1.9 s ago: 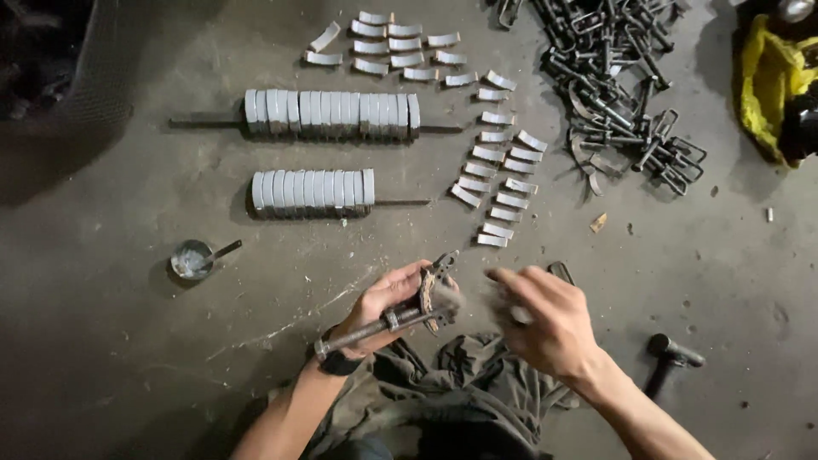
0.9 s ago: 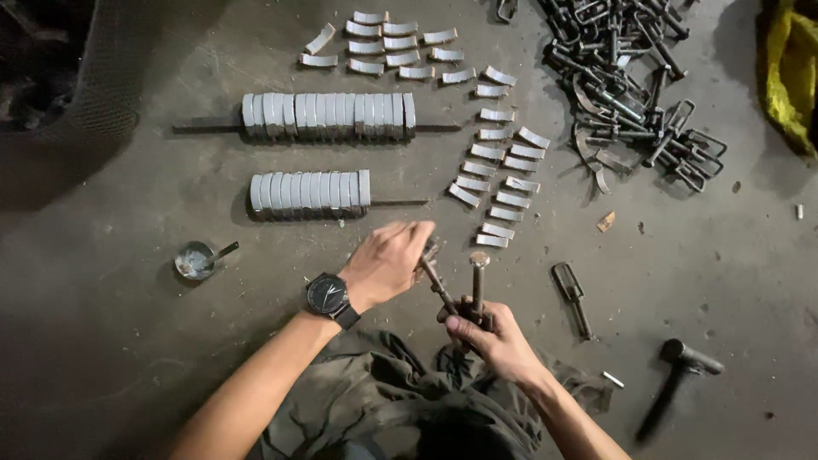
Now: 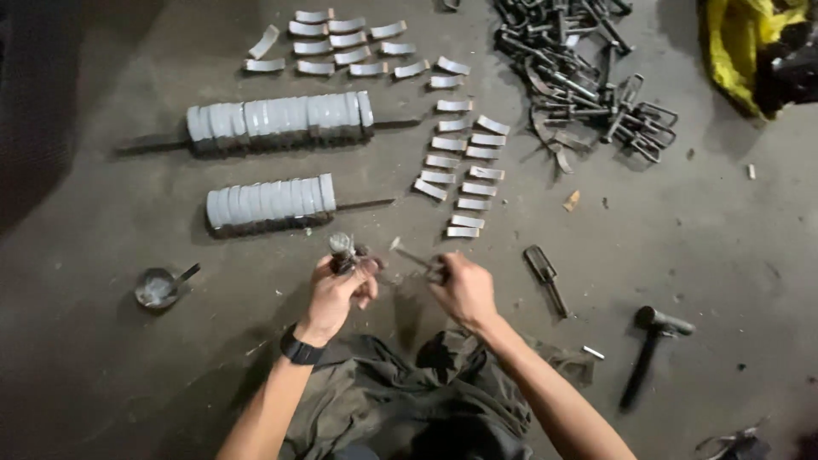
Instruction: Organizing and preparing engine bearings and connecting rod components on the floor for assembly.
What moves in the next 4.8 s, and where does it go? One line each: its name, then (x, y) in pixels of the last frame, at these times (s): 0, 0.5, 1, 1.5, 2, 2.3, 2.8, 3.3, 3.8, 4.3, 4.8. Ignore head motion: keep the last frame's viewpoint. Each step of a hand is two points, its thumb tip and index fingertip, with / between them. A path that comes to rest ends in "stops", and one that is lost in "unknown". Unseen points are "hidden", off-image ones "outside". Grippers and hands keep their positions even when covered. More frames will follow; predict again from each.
bolt clamp holding a curved shoe: (345, 253) (358, 273) (387, 285) (388, 323) (380, 317) (369, 268) (366, 225) (384, 258) (363, 252) (268, 237) (292, 258)
U-frame bolt clamp: (424, 263) (408, 284) (408, 284) (408, 284) (408, 284) (408, 284) (408, 284) (408, 284) (408, 284) (408, 284) (420, 250)
U-frame bolt clamp: (546, 279) (541, 274) (534, 286) (362, 411) (344, 401) (357, 330) (435, 265) (399, 281) (389, 274) (344, 303) (369, 312)
left hand: (371, 266)/(379, 275) (372, 281)/(367, 270) (391, 293)/(379, 276) (380, 332)/(388, 314) (393, 322)/(394, 296) (385, 259)/(379, 242) (355, 216)/(345, 197) (365, 242)/(356, 202) (360, 276)/(377, 269) (251, 263)/(240, 243) (268, 277)/(261, 264)
right hand: (441, 279)/(444, 257) (547, 290)/(558, 284) (542, 255)/(546, 250) (419, 409)/(394, 394) (412, 413)/(394, 397) (400, 356)/(387, 335) (456, 272)/(447, 260) (394, 277)/(404, 278) (392, 286)/(378, 312) (344, 310)/(352, 285) (417, 282)/(411, 259)

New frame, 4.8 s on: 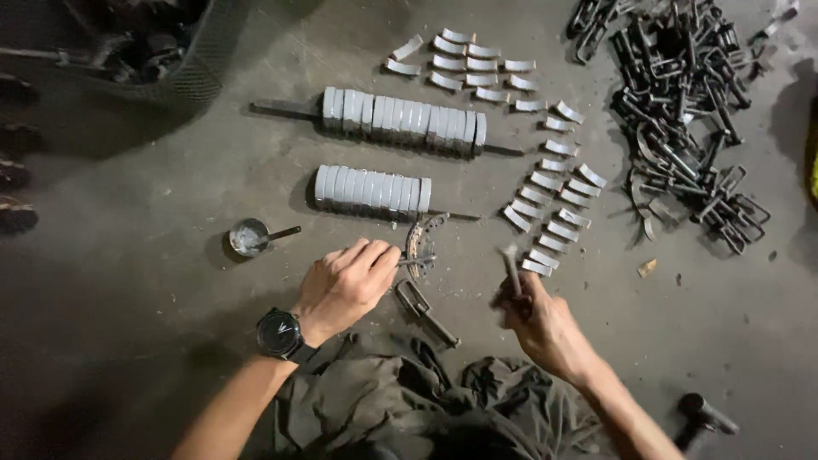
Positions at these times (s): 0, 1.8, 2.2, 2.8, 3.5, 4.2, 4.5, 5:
bolt clamp holding a curved shoe: (417, 256) (78, 14) hidden hidden hidden (143, 74) stops
U-frame bolt clamp: (514, 281) hidden (473, 310) stops
U-frame clamp with long hex bolt: hidden hidden hidden (724, 238) (572, 268) (391, 236) (310, 222) (386, 274)
curved shoe with gray coated face: (424, 195) (424, 195) (424, 195) (424, 195) (424, 195) (424, 195) (439, 205) (488, 201)
left hand: (389, 267)/(390, 253) (113, 59)/(105, 63) (316, 125)/(302, 126) (548, 312)/(548, 271) (531, 302)/(554, 306) (382, 273)/(389, 264) (320, 267)/(330, 258) (370, 294)/(356, 272)
right hand: (506, 311)/(505, 287) (418, 310)/(410, 275) (480, 271)/(481, 257) (722, 277)/(732, 273) (593, 241)/(573, 237) (448, 221)/(450, 209) (437, 229)/(441, 223) (503, 230)/(512, 233)

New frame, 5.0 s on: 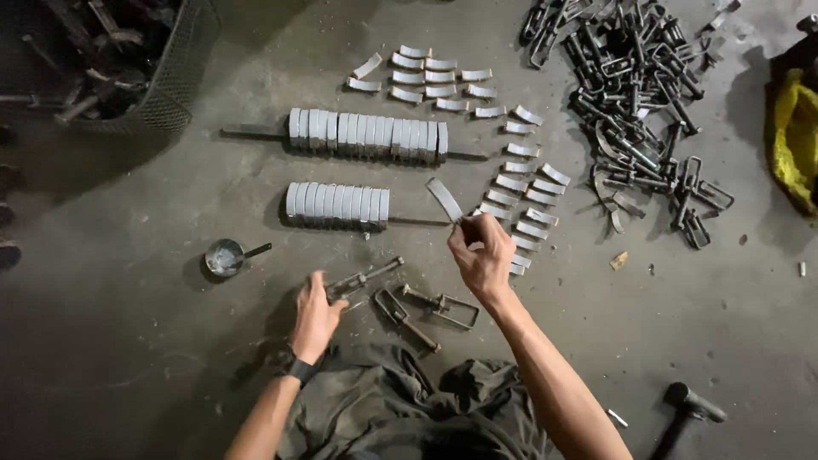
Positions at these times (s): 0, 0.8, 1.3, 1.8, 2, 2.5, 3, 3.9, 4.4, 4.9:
U-frame clamp with long hex bolt: (359, 279) (355, 203) (426, 223) (445, 250) (456, 250) (442, 242) (431, 229) (492, 302) (487, 297) (459, 264)
curved shoe with gray coated face: (444, 199) (427, 250) (403, 257) (429, 268) (436, 263) (418, 251) (410, 245) (429, 273) (425, 269) (434, 260)
small curved lining pad: (515, 268) (515, 268) (515, 268) (515, 268) (510, 268) (496, 267) (473, 266) (441, 277) (437, 273) (435, 254)
left hand: (345, 298)/(330, 279) (359, 247)/(359, 215) (401, 267)/(384, 222) (410, 264)/(426, 252) (423, 261)/(434, 248) (406, 253)/(413, 238) (395, 247)/(406, 231) (432, 290)/(442, 261) (430, 284)/(442, 261) (427, 265)/(442, 256)
right hand: (460, 226)/(468, 228) (449, 284)/(457, 285) (442, 245)/(435, 226) (429, 257)/(435, 242) (442, 256)/(447, 232) (504, 270)/(495, 243) (496, 283)/(504, 280) (448, 306)/(459, 293) (445, 304)/(457, 287) (450, 273)/(453, 244)

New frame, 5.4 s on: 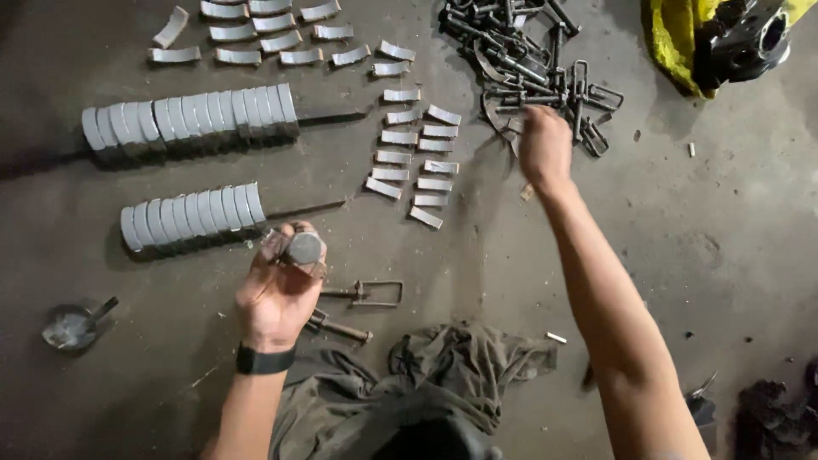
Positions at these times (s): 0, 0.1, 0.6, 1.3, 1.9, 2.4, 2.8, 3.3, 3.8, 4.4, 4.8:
U-frame clamp with long hex bolt: (299, 249) (300, 251) (313, 214) (346, 229) (333, 240) (345, 254) (356, 265) (355, 259) (366, 271) (378, 267) (385, 269)
curved shoe with gray coated face: (277, 249) (278, 251) (294, 240) (294, 244) (304, 244) (307, 250) (303, 250) (293, 251) (300, 278) (318, 254) (344, 253)
small curved lining pad: (274, 243) (274, 245) (291, 237) hidden hidden hidden hidden hidden hidden hidden (352, 251)
curved steel strip: (524, 130) (523, 126) (393, 235) (266, 244) (280, 241) (280, 245) (280, 248) (272, 250) (283, 279) (319, 244) (348, 241)
left hand: (267, 255)/(284, 237) (267, 260)/(279, 237) (274, 249)/(288, 225) (290, 245)/(304, 235) (286, 244)/(305, 223) (291, 249)/(305, 226) (304, 260)/(302, 232) (305, 260)/(304, 237) (324, 282)/(315, 268) (342, 259)/(333, 249) (357, 280)/(333, 228)
right hand: (522, 126)/(515, 106) (534, 135)/(530, 120) (417, 255)/(427, 239) (313, 268)/(324, 247) (288, 268)/(284, 229) (312, 295)/(317, 256) (327, 303)/(340, 270) (360, 280)/(373, 240) (387, 281)/(397, 269) (396, 273)/(408, 273) (408, 269)/(416, 287)

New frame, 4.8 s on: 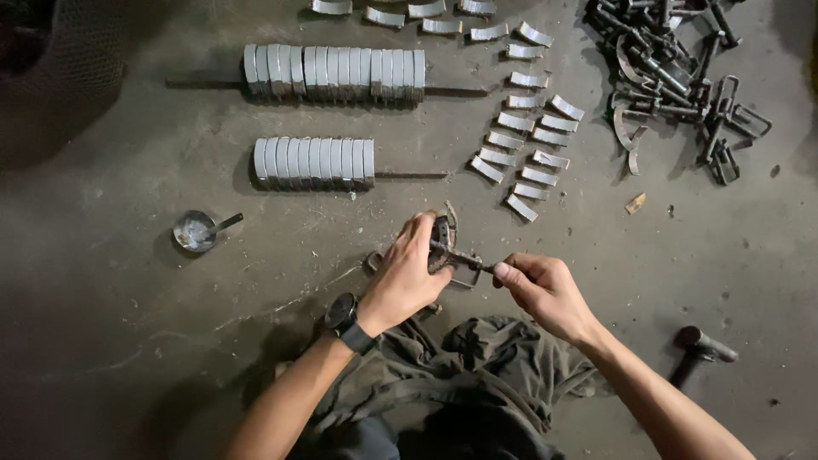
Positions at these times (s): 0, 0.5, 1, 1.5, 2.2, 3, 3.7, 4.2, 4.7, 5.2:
U-frame clamp with long hex bolt: (474, 263) (469, 269) (485, 231) (482, 219) (496, 226) (473, 221) (485, 263) (466, 265) (480, 239) (433, 262)
curved shoe with gray coated face: (440, 239) (434, 251) (441, 227) (422, 215) (428, 222) (411, 217) (433, 255) (428, 239) (465, 206) (424, 206)
small curved lining pad: (450, 238) (443, 247) hidden hidden hidden hidden hidden (437, 239) (461, 221) (418, 213)
curved steel strip: (452, 227) (448, 241) (447, 216) (420, 198) (428, 209) (412, 209) (439, 250) (441, 230) (486, 209) (422, 218)
left hand: (446, 267)/(435, 213) (441, 275)/(429, 231) (468, 256)/(460, 221) (418, 228)/(425, 202) (434, 233)/(443, 219) (421, 227)/(428, 213) (449, 264)/(448, 247) (427, 267)/(426, 214) (443, 236)/(457, 181) (414, 225)/(420, 202)
right hand: (499, 268)/(498, 288) (487, 284)/(491, 279) (479, 237)/(496, 224) (446, 243)/(456, 215) (453, 246)/(457, 220) (509, 237)/(522, 205) (504, 278)/(522, 268) (478, 282)/(489, 278) (496, 265)/(492, 287) (458, 266)/(437, 294)

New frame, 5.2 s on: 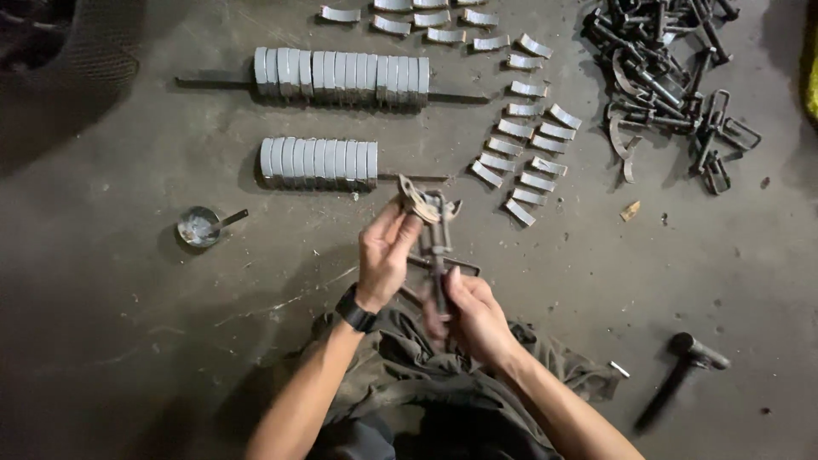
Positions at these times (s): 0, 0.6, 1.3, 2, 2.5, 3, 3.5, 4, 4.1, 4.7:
U-frame bolt clamp: (454, 266) (485, 255) (493, 260) (487, 258) (482, 273) (488, 249) (470, 237) (466, 269) stops
U-frame bolt clamp: (409, 295) (409, 295) (409, 295) (409, 295) (409, 295) (409, 295) (409, 295) (380, 265) (379, 266) (433, 350)
U-frame clamp with long hex bolt: (437, 259) (352, 271) (383, 287) (440, 240) (444, 250) (351, 220) (368, 233) (343, 246) (353, 253) (413, 288)
curved shoe with gray coated face: (429, 204) (402, 242) (436, 255) (424, 192) (430, 216) (389, 254) (360, 243) (328, 238) (331, 239) (401, 261)
small curved lining pad: (423, 211) (387, 240) (423, 254) (419, 205) (400, 224) (382, 242) hidden hidden hidden hidden
curved steel strip: (427, 216) (384, 243) (419, 258) (427, 213) (443, 213) (389, 226) (345, 232) (328, 227) (331, 230) (414, 256)
left hand: (419, 223)/(425, 200) (369, 224)/(405, 234) (407, 235)/(432, 234) (408, 216)/(389, 162) (423, 242)/(424, 197) (364, 250)/(407, 266) (380, 254)/(396, 246) (366, 238)/(352, 239) (366, 241)/(349, 240) (394, 284)/(402, 263)
right hand: (462, 264)/(440, 291) (503, 265)/(503, 242) (521, 248)/(510, 227) (449, 283)/(440, 289) (459, 287)/(468, 295) (491, 261)/(501, 240) (470, 251)/(485, 238) (411, 286)/(419, 268) (408, 282)/(414, 262) (478, 314)/(439, 278)

